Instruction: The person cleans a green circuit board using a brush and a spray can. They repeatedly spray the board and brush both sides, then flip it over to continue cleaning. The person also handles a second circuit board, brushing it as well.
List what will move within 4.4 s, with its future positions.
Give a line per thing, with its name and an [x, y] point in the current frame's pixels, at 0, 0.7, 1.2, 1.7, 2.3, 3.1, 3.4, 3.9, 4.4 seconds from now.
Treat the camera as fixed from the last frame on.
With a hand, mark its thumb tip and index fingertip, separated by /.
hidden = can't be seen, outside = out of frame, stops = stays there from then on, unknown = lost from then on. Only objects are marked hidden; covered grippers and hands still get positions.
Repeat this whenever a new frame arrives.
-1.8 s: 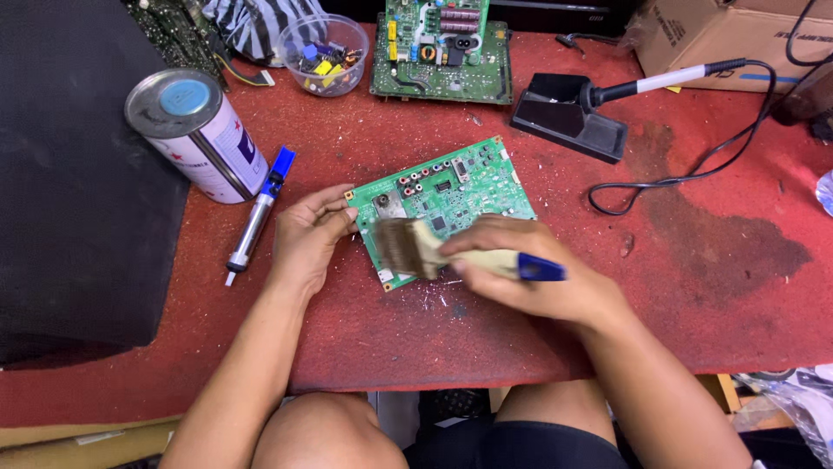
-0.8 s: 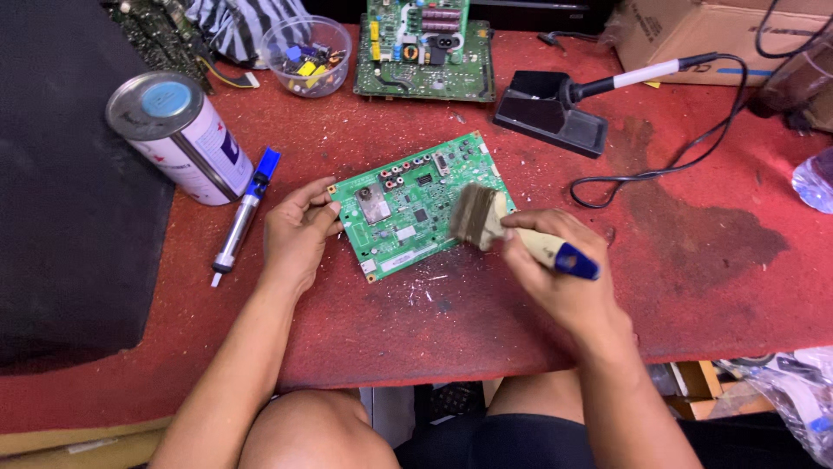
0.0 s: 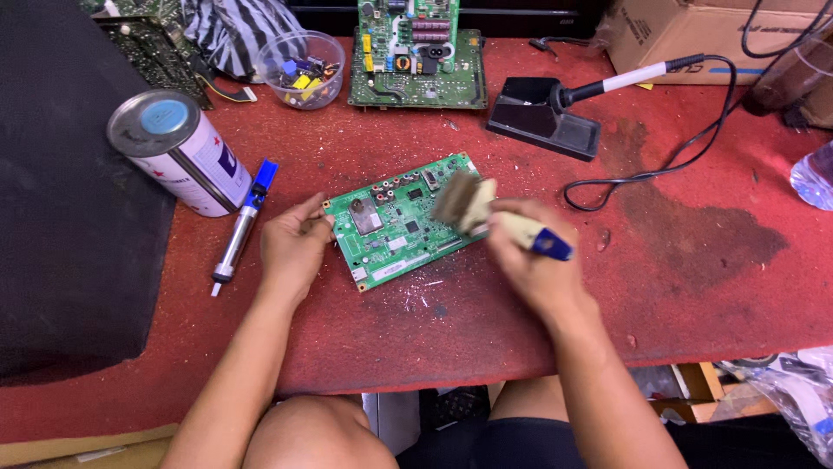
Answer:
paintbrush with blue-tipped cream handle: [498, 219] [541, 204] [536, 211] [520, 218] [522, 218] [543, 207] [574, 195] [559, 201] [527, 201]
white metal can with blue cap: [181, 152] [175, 151] [276, 140] [370, 183] [386, 177] [405, 165] [420, 163] [351, 157] [205, 171]
left hand: [330, 220]/[320, 194] [229, 156]/[122, 160] [312, 181]/[221, 109] [378, 233]/[357, 140] [383, 223]/[388, 133] [400, 203]/[423, 120] [418, 200]/[452, 128] [363, 217]/[327, 123] [250, 193]/[175, 150]
right hand: [492, 226]/[488, 209] [542, 204]/[546, 198] [537, 209]/[538, 201] [523, 210]/[521, 204] [519, 210]/[517, 204] [541, 201]/[539, 195] [581, 193]/[580, 188] [567, 197]/[566, 192] [526, 198]/[527, 195]

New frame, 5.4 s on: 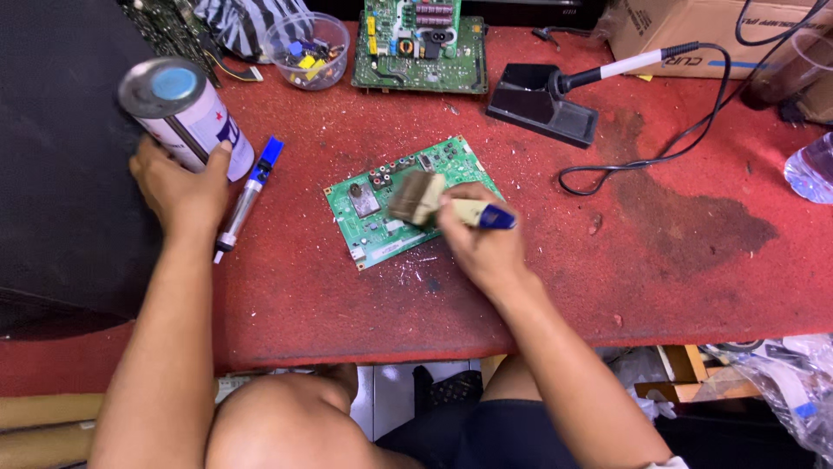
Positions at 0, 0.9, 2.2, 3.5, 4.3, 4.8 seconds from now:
green circuit board with silver tuner: [411, 203] [412, 199] [413, 186] [408, 187] stops
paintbrush with blue-tipped cream handle: [449, 206] [529, 188] [529, 139] [544, 179] [545, 154] [570, 193]
left hand: [221, 145]/[159, 137] [373, 280]/[323, 161] [359, 257]/[333, 137] [361, 258]/[331, 144] stops
right hand: [445, 203]/[447, 200] [524, 183]/[521, 184] [516, 146]/[519, 135] [534, 185]/[532, 174] [534, 165]/[534, 147] [557, 201]/[557, 181]

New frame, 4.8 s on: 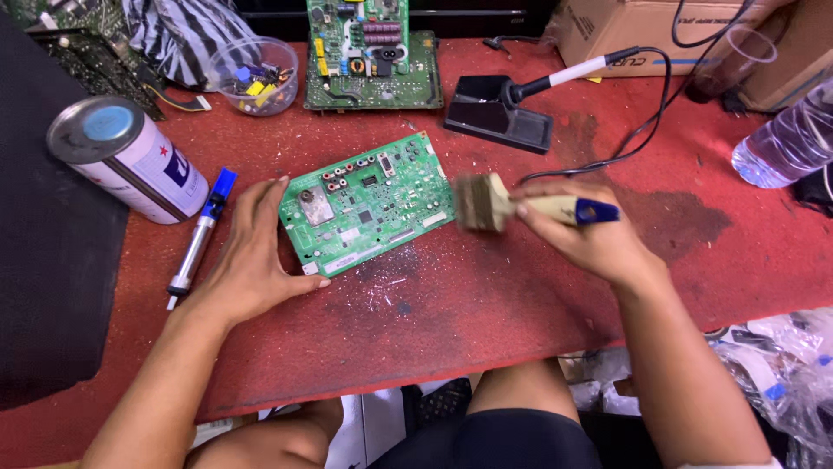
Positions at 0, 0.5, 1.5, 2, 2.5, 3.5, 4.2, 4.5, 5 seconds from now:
paintbrush with blue-tipped cream handle: [527, 206] [507, 209] [396, 241] [393, 221] [389, 281] [424, 269] [481, 231] [489, 241] [491, 242]
left hand: [321, 288]/[287, 179] [323, 287]/[290, 181] [327, 289]/[285, 187] [343, 290]/[289, 193] [343, 292]/[284, 190] stops
right hand: [515, 215]/[513, 195] [496, 214]/[492, 198] [386, 254]/[392, 233] [377, 233]/[384, 220] [383, 286]/[381, 271] [420, 279]/[422, 260] [471, 240]/[477, 227] [483, 246]/[487, 235] [481, 250]/[485, 242]

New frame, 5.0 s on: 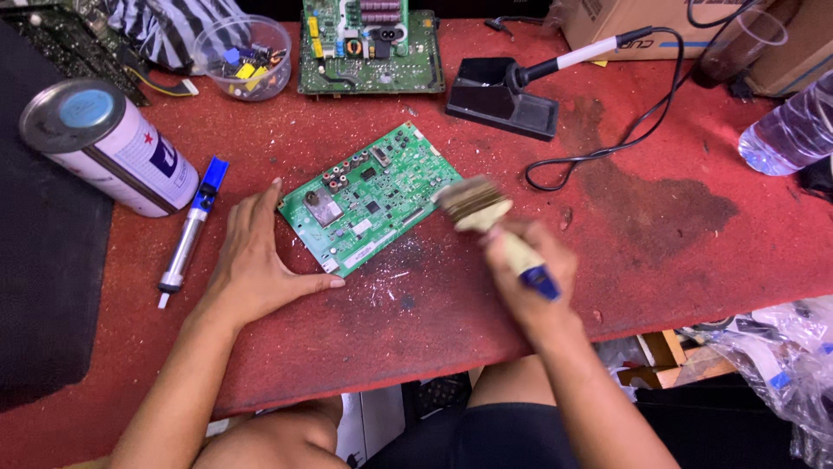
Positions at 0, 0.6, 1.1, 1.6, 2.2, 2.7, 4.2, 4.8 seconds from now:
green circuit board with silver tuner: [370, 199] [370, 197] [370, 199] [366, 199] [358, 202] [359, 203] [357, 161] [355, 165]
paintbrush with blue-tipped cream handle: [498, 234] [468, 260] [484, 221] [424, 188] [403, 160] [416, 161] [412, 128] [409, 138]
left hand: [338, 291]/[279, 180] [334, 282]/[274, 183] [335, 279]/[275, 183] [335, 287]/[274, 182] [335, 290]/[269, 180] [332, 289]/[266, 178] [278, 153]/[271, 129] [277, 164]/[274, 141]
right hand: [489, 243]/[492, 234] [465, 262]/[468, 252] [476, 229]/[480, 216] [408, 203]/[411, 188] [392, 161]/[392, 160] [407, 162]/[407, 159] [402, 137]/[398, 107] [405, 164]/[390, 134]

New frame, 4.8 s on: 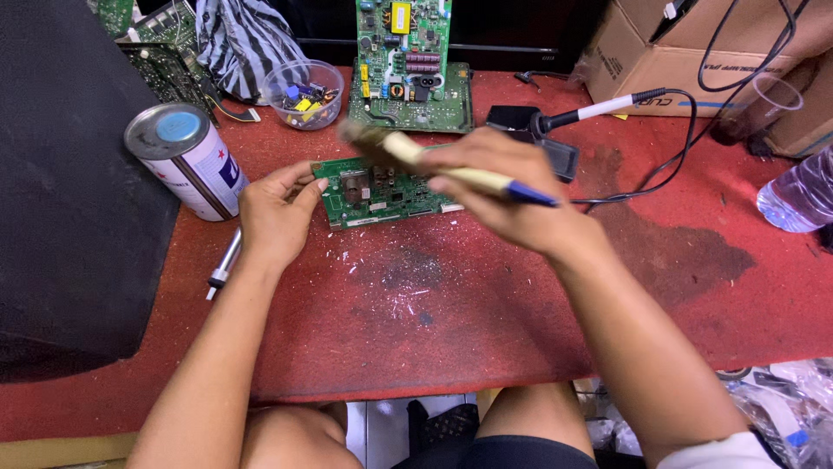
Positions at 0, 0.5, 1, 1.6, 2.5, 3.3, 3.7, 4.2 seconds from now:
green circuit board with silver tuner: [391, 190] [399, 181] [395, 180] [386, 178] [383, 192] [381, 195] [391, 195] [411, 202]
paintbrush with blue-tipped cream handle: [442, 167] [584, 153] [545, 167] [493, 209] [517, 179] [530, 210] [485, 229] [478, 233]
left hand: [324, 184]/[324, 164] [322, 182]/[318, 161] [322, 181]/[318, 160] [317, 182]/[312, 160] [309, 184]/[308, 165] [309, 190]/[308, 170] [318, 193]/[318, 174] [343, 205]/[339, 189]
right hand: [438, 187]/[427, 162] [562, 159]/[566, 140] [531, 173]/[536, 157] [489, 215]/[486, 199] [509, 189]/[509, 173] [518, 216]/[517, 199] [473, 221]/[476, 216] [469, 222]/[473, 219]

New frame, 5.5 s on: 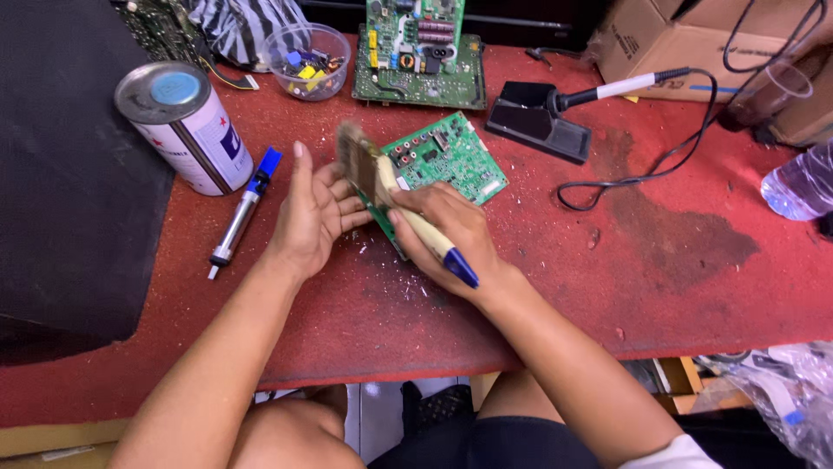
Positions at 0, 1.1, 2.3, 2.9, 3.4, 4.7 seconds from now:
green circuit board with silver tuner: [429, 180] [447, 172] [425, 185] [419, 186] [420, 186] [412, 202]
paintbrush with blue-tipped cream handle: [404, 208] [502, 231] [516, 205] [472, 275] [484, 258] [541, 204]
left hand: [297, 148]/[364, 159] [377, 196]/[370, 185] [356, 192]/[350, 176] [348, 197]/[343, 182] [350, 196]/[346, 182] [343, 199]/[340, 183]
right hand: [398, 216]/[391, 198] [494, 233]/[497, 217] [502, 211]/[504, 200] [471, 278]/[474, 272] [477, 267]/[476, 257] [535, 206]/[542, 195]

